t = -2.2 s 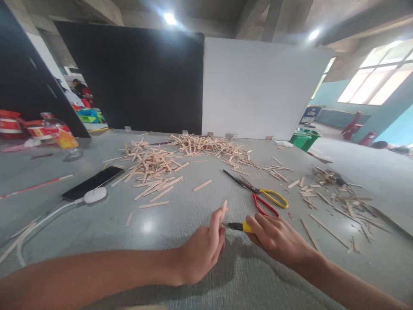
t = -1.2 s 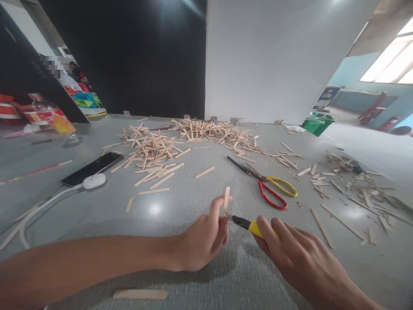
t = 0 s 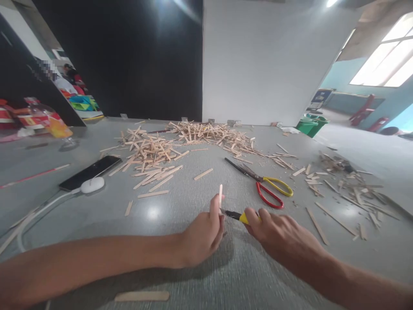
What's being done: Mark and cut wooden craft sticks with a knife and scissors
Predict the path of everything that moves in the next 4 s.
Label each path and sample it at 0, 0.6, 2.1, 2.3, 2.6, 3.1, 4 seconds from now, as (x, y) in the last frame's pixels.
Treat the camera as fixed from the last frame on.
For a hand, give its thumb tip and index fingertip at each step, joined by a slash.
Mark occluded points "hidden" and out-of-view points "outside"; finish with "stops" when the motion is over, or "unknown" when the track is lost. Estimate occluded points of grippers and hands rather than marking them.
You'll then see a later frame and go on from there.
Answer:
yellow and black utility knife: (245, 219) (248, 219) (241, 219) (241, 219) (242, 217) (255, 223) (287, 217)
wooden craft stick: (220, 201) (224, 202) (220, 200) (220, 201) (219, 201) (240, 210) (249, 234)
left hand: (224, 220)/(227, 199) (224, 224)/(228, 201) (222, 220)/(223, 198) (222, 220)/(223, 199) (221, 221)/(224, 199) (227, 231)/(242, 205) (230, 246)/(239, 260)
right hand: (262, 223)/(253, 229) (252, 222)/(252, 226) (247, 217)/(247, 220) (252, 215)/(249, 221) (247, 216)/(248, 219) (255, 223)/(249, 221) (260, 224)/(257, 238)

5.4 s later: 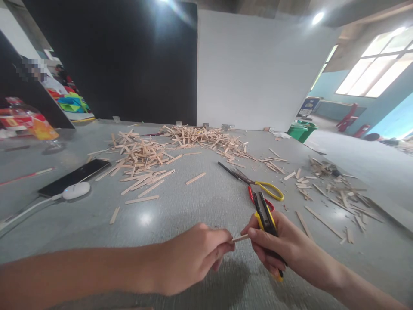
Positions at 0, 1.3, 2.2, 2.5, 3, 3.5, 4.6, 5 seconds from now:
yellow and black utility knife: (268, 226) (271, 221) (256, 236) (249, 234) (242, 231) (241, 230) (242, 229) (239, 224)
wooden craft stick: (237, 239) (214, 198) (218, 204) (220, 206) (214, 207) stops
left hand: (227, 245)/(228, 266) (219, 210)/(221, 201) (223, 224)/(226, 213) (220, 222)/(224, 220) (224, 221)/(220, 220) (225, 221)/(222, 217) (226, 224)/(224, 216) (225, 223)/(225, 219)
right hand: (245, 228)/(255, 251) (256, 224)/(251, 206) (264, 246)/(249, 219) (268, 246)/(246, 221) (266, 240)/(242, 222) (261, 238)/(242, 221) (262, 234)/(245, 225) (268, 228)/(254, 230)

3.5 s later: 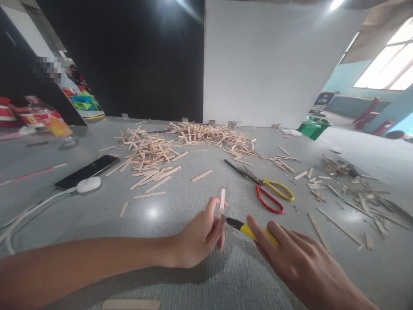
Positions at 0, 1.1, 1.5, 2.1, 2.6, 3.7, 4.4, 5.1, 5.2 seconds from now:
yellow and black utility knife: (249, 230) (249, 229) (246, 223) (250, 226) (250, 227) (248, 228) (251, 227) (246, 239) (245, 229)
left hand: (232, 220)/(228, 215) (233, 223)/(231, 215) (232, 222)/(232, 218) (233, 221)/(232, 216) (231, 220)/(229, 220) (232, 225)/(231, 221) (231, 233)/(231, 223) (226, 231)/(229, 220) (225, 231)/(230, 220)
right hand: (271, 239)/(250, 220) (271, 235)/(253, 225) (277, 229)/(262, 231) (274, 228)/(257, 226) (269, 229)/(255, 225) (280, 236)/(257, 234) (258, 229)/(254, 234) (276, 240)/(255, 238) (269, 233)/(254, 235)

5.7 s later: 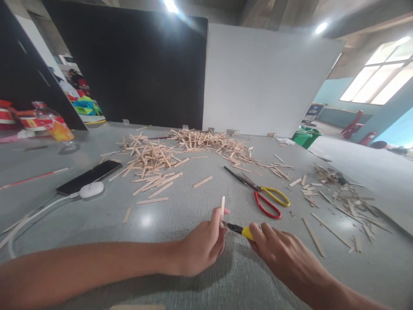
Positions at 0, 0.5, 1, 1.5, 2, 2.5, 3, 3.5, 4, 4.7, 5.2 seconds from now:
yellow and black utility knife: (248, 233) (253, 239) (264, 239) (271, 249) (262, 254) (249, 243) (243, 236) (242, 253) (248, 251) (247, 250) (254, 240)
wooden craft stick: (223, 211) (229, 209) (232, 209) (234, 219) (230, 227) (225, 233) (223, 235) (220, 229) (221, 227) (222, 226) (227, 223)
left hand: (230, 229)/(232, 217) (232, 222)/(236, 216) (231, 219)/(230, 199) (238, 209)/(232, 234) (236, 217)/(226, 247) (231, 223)/(217, 231) (229, 224)/(216, 233) (227, 223)/(216, 231) stops
right hand: (254, 238)/(251, 238) (244, 237)/(256, 259) (254, 239)/(266, 255) (261, 254)/(273, 264) (255, 257)/(266, 268) (248, 245)/(253, 254) (251, 239)/(259, 258) (243, 257)/(251, 263) (243, 252)/(250, 259) (245, 256)/(250, 263) (249, 242)/(255, 249)

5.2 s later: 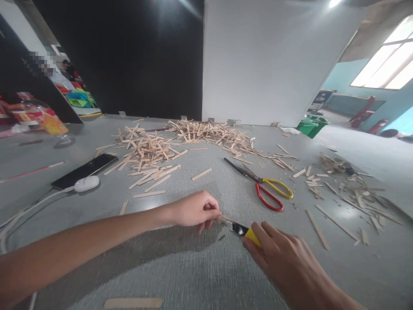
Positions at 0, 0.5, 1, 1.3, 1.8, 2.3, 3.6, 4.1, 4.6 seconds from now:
yellow and black utility knife: (253, 236) (254, 233) (251, 229) (251, 231) (254, 227) (256, 228) (253, 227) (259, 220) (253, 219)
wooden craft stick: (225, 219) (225, 222) (224, 220) (224, 221) (224, 215) (225, 215) (229, 214) (232, 206) (231, 206)
left hand: (225, 215)/(214, 225) (226, 218)/(214, 229) (224, 217)/(215, 229) (222, 219)/(215, 230) (225, 212)/(217, 225) (226, 212)/(218, 225) (229, 213)/(220, 225) (231, 209)/(226, 228) (233, 208)/(225, 231)
right hand: (247, 239)/(254, 245) (247, 238)/(257, 242) (245, 233)/(255, 238) (248, 236)/(252, 240) (246, 229)/(255, 236) (244, 228)/(258, 239) (243, 226)/(254, 235) (247, 219)/(259, 230) (249, 224)/(255, 227)

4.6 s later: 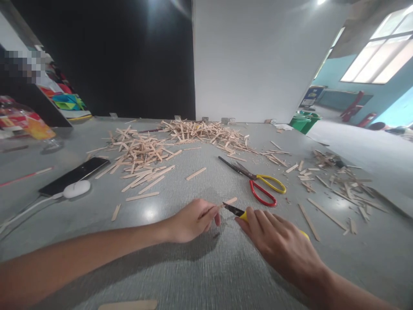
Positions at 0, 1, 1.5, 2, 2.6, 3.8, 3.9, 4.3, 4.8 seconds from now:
yellow and black utility knife: (246, 216) (267, 220) (275, 223) (272, 226) (272, 226) hidden hidden (250, 252) (250, 248)
wooden craft stick: (225, 204) (238, 221) (238, 225) (237, 232) (236, 221) (228, 210) (228, 210) (227, 211) (226, 207)
left hand: (225, 206)/(219, 229) (223, 232)/(237, 225) (223, 232)/(228, 233) (225, 229)/(227, 237) (227, 233)/(233, 235) (223, 226)/(232, 218) (222, 227)/(232, 219) (220, 230)/(231, 220) (231, 218)/(233, 223)
right hand: (242, 221)/(249, 223) (239, 213)/(248, 228) (245, 213)/(252, 231) (241, 220)/(253, 240) (246, 211)/(252, 231) unknown

